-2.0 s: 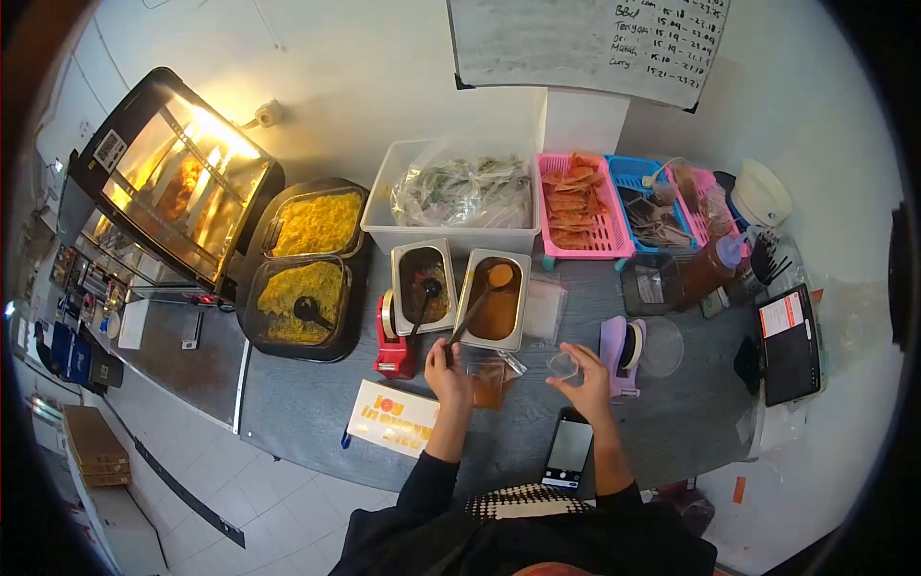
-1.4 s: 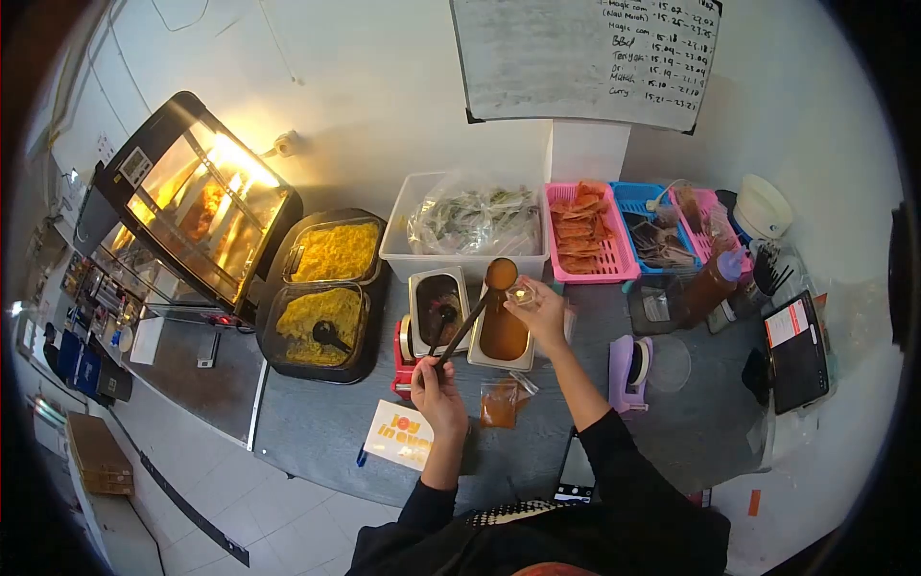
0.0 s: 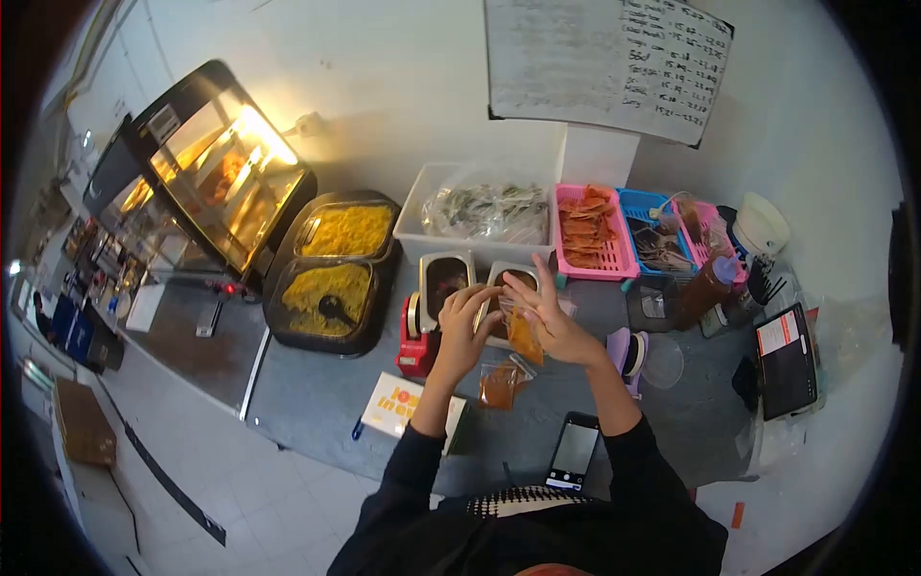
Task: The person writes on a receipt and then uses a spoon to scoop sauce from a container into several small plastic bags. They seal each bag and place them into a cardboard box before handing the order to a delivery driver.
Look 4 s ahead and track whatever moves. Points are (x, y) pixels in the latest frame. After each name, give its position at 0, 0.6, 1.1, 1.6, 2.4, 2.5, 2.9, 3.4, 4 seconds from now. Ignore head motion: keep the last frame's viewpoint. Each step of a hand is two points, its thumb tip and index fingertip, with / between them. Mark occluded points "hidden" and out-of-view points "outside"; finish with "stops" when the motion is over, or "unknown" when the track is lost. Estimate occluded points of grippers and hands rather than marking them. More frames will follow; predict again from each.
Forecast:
black sauce ladle: (482, 313) (491, 333) stops
small clear zip bag: (524, 330) (518, 404) (505, 389) (504, 396) stops
small clear zip bag: hidden hidden hidden (559, 311) (565, 382) (565, 384) (543, 398) (519, 397) (514, 388)
left hand: (494, 311)/(490, 295) (513, 408)/(493, 385) (509, 394)/(497, 373) (544, 419)/(547, 407) (556, 399)/(553, 390) (555, 398)/(551, 390) (538, 410)/(533, 392) (517, 406)/(520, 408) (516, 399)/(513, 384)
right hand: (526, 312)/(537, 257) (535, 398)/(557, 369) (550, 351)/(555, 336) (561, 328)/(568, 319) (569, 379)/(575, 380) (569, 381)/(578, 380) (544, 413)/(549, 398) (524, 420)/(517, 402) (518, 410)/(523, 391)

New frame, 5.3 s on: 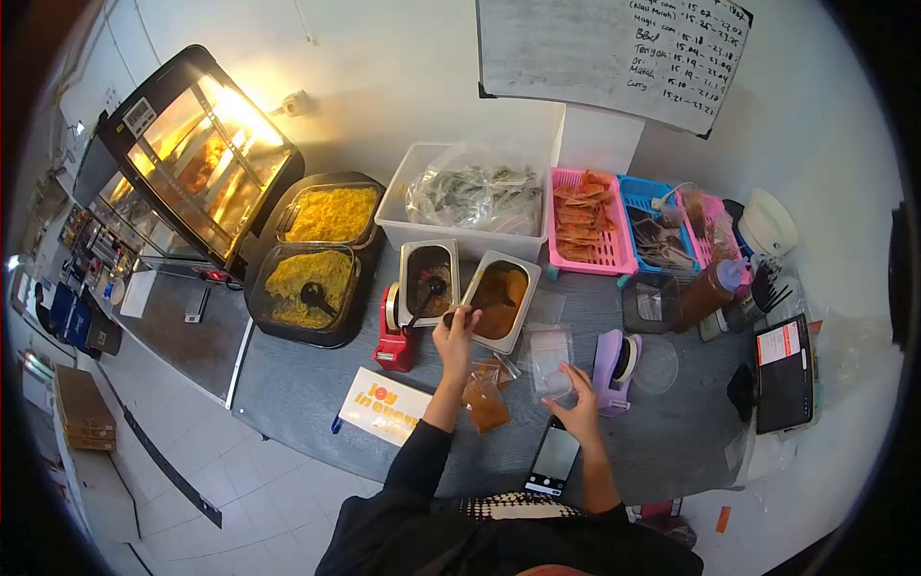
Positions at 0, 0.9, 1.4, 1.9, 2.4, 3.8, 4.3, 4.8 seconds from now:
black sauce ladle: (475, 305) (450, 291) (469, 297) (456, 297) hidden (471, 329) stops
small clear zip bag: (557, 384) (514, 278) (507, 277) (521, 279) (510, 338) (486, 397) stops
small clear zip bag: hidden hidden hidden hidden hidden (560, 302) (524, 382) (521, 387)
left hand: (459, 309)/(467, 308) (400, 330)/(412, 323) (446, 342)/(453, 336) (415, 328)/(425, 323) (502, 352)/(501, 337) (469, 406)/(467, 394) (512, 393)/(511, 378) (498, 406)/(496, 395)
right hand: (545, 401)/(563, 365) (501, 284)/(514, 262) (491, 281)/(504, 259) (507, 279)/(526, 256) (494, 342)/(522, 303) (568, 298)/(571, 298) (539, 381)/(541, 378) (518, 397)/(527, 399)

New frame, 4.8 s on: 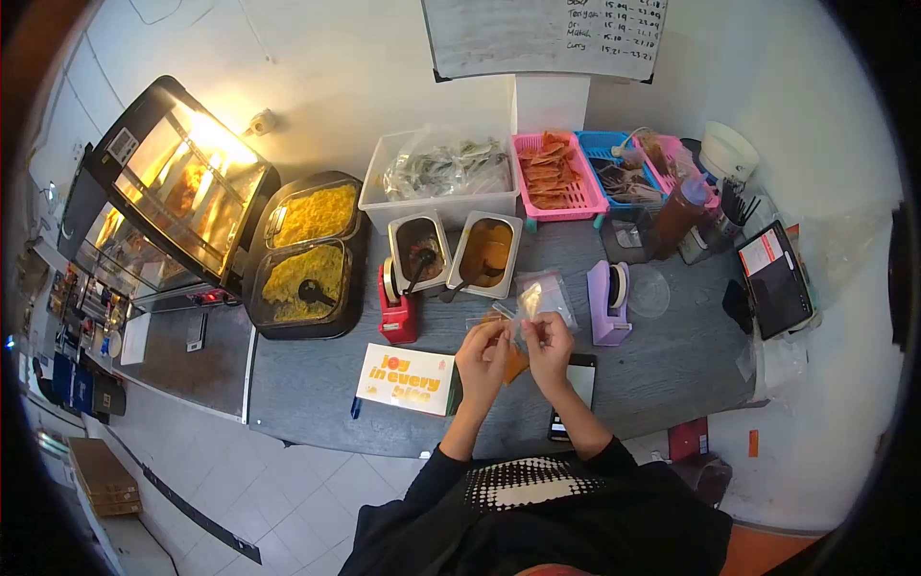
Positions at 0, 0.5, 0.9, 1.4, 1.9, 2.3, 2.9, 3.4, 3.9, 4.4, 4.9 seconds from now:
black sauce ladle: (466, 282) (466, 282) (466, 282) (466, 282) (466, 282) (466, 282) (470, 254) (474, 260) (443, 248) (458, 239) (442, 254)
small clear zip bag: (524, 314) (496, 336) (489, 327) (494, 325) (495, 330) (503, 330) (541, 308) (543, 307) (511, 226) (491, 227) (505, 229)
left hand: (507, 336)/(503, 325) (506, 346)/(477, 340) (496, 346)/(466, 339) (495, 343)/(495, 350) (486, 339)/(479, 337) (498, 340)/(490, 322) (467, 260)/(470, 262) (434, 288)/(442, 283) (402, 284)/(410, 276) (441, 268)/(444, 261) (407, 284)/(415, 277)
right hand: (524, 326)/(532, 326) (506, 342)/(505, 333) (500, 350)/(498, 330) (499, 358)/(493, 335) (508, 337)/(510, 325) (506, 351)/(501, 313) (529, 326)/(536, 293) (529, 317)/(534, 292) (497, 227)/(506, 211) (480, 233)/(491, 211) (495, 228)/(508, 209)

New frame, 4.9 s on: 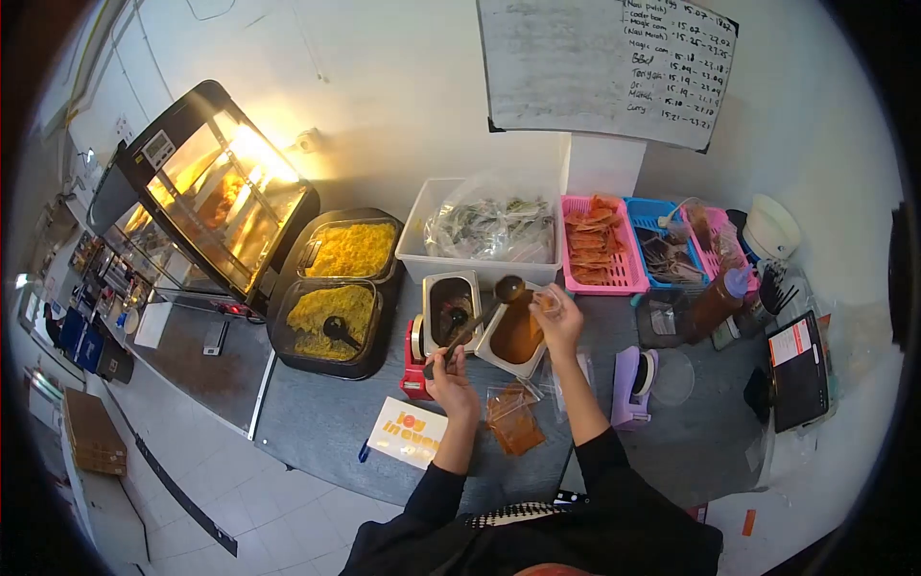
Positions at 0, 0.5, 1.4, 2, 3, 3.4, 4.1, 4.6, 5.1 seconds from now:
black sauce ladle: (475, 324) (481, 334) (491, 352) (491, 352) (491, 352) (491, 352) (491, 352) (491, 352) (501, 344)
small clear zip bag: (543, 308) (525, 356) (531, 444) (516, 419) hidden hidden hidden hidden (515, 420)
small clear zip bag: hidden hidden hidden hidden (573, 374) (549, 389) (529, 400) (527, 412) (576, 391)
pack of empty clear zip bags: (571, 380) (571, 380) (571, 380) (592, 357) (572, 363) (572, 378) (559, 385) stops
left hand: (435, 355)/(444, 349) (503, 359)/(492, 330) (522, 442)/(515, 425) (492, 417)/(491, 400) (576, 395)/(575, 386) (551, 411)/(544, 398) (527, 408)/(519, 410) (527, 418)/(528, 398) (491, 344)/(497, 349)
right hand: (533, 306)/(548, 287) (515, 349)/(514, 309) (536, 440)/(535, 436) (576, 371)/(579, 352) (595, 382)/(591, 370) (558, 403)/(569, 381) (541, 409)/(543, 402) (538, 425)/(535, 390) (566, 405)/(579, 367)

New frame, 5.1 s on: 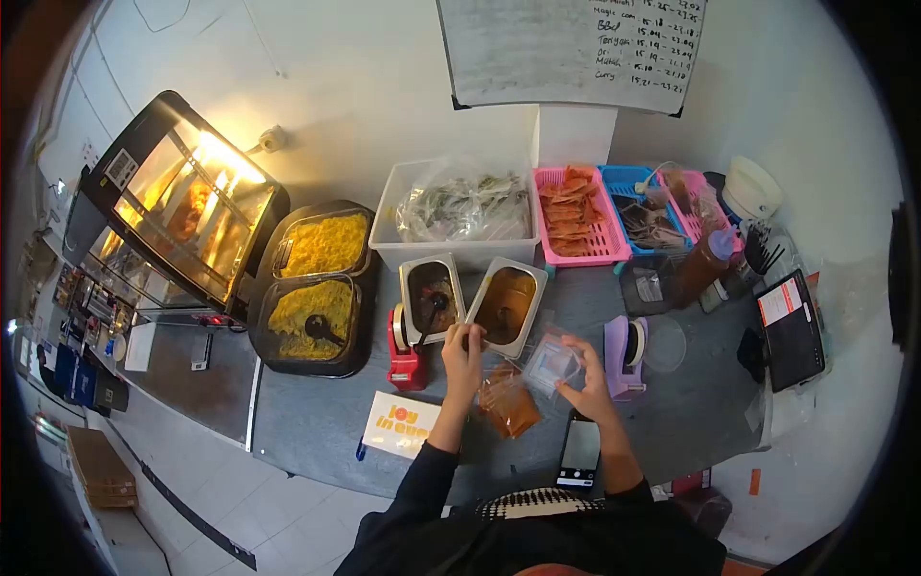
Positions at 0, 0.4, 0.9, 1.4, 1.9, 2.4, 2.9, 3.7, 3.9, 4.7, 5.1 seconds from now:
black sauce ladle: (485, 325) (493, 315) (473, 311) (464, 304) (473, 307) (481, 339) stops
small clear zip bag: (567, 367) (579, 375) (561, 316) (513, 278) (514, 281) (545, 293) (496, 400) (509, 419) (523, 421) (523, 404) hidden
small clear zip bag: hidden hidden hidden hidden hidden hidden hidden hidden hidden (547, 329) (517, 378)
pack of empty clear zip bags: (548, 361) (548, 361) (548, 361) (548, 361) (548, 361) (548, 361) (548, 361) (548, 361) (549, 363) (587, 316) (587, 316)
left hand: (474, 327)/(481, 332) (455, 326)/(468, 324) (423, 349)/(437, 344) (420, 344)/(435, 338) (444, 346)/(454, 340) (470, 343)/(442, 330) (491, 397)/(482, 371) (518, 434)/(507, 415) (523, 423)/(517, 416) (513, 396)/(514, 385) (523, 391)/(512, 380)
right hand: (558, 383)/(567, 343) (567, 388)/(583, 357) (546, 326)/(564, 300) (500, 290)/(515, 263) (499, 289)/(515, 263) (527, 301)/(552, 265) (523, 384)/(526, 372) (530, 434)/(534, 429) (555, 373)/(567, 357) (551, 336)/(552, 334) (530, 388)/(526, 386)

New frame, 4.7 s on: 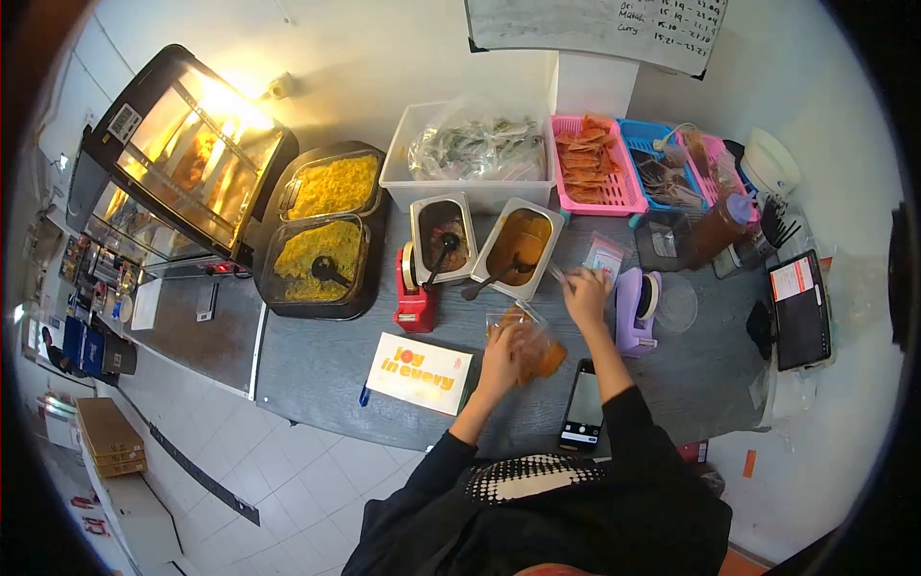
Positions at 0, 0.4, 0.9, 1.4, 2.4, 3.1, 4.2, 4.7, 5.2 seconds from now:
black sauce ladle: (494, 276) (494, 276) (494, 276) (494, 276) (494, 276) (494, 265) (470, 244) (496, 239) (486, 246)
small clear zip bag: (560, 275) (528, 322) (507, 345) (502, 340) (529, 347) (570, 341) (541, 225) (529, 221) (553, 223)
left hand: (523, 341)/(524, 329) (534, 336)/(522, 324) (515, 360)/(506, 350) (509, 356)/(509, 353) (523, 346)/(516, 329) (486, 264)/(487, 269) (426, 288)/(435, 281) (473, 290)/(479, 284) (442, 280)/(448, 275)
right hand: (563, 282)/(565, 280) (541, 333)/(537, 332) (520, 353)/(521, 345) (508, 368)/(506, 350) (533, 371)/(535, 328) (560, 360)/(575, 322) (528, 236)/(544, 214) (514, 235)/(533, 209) (536, 230)/(562, 209)

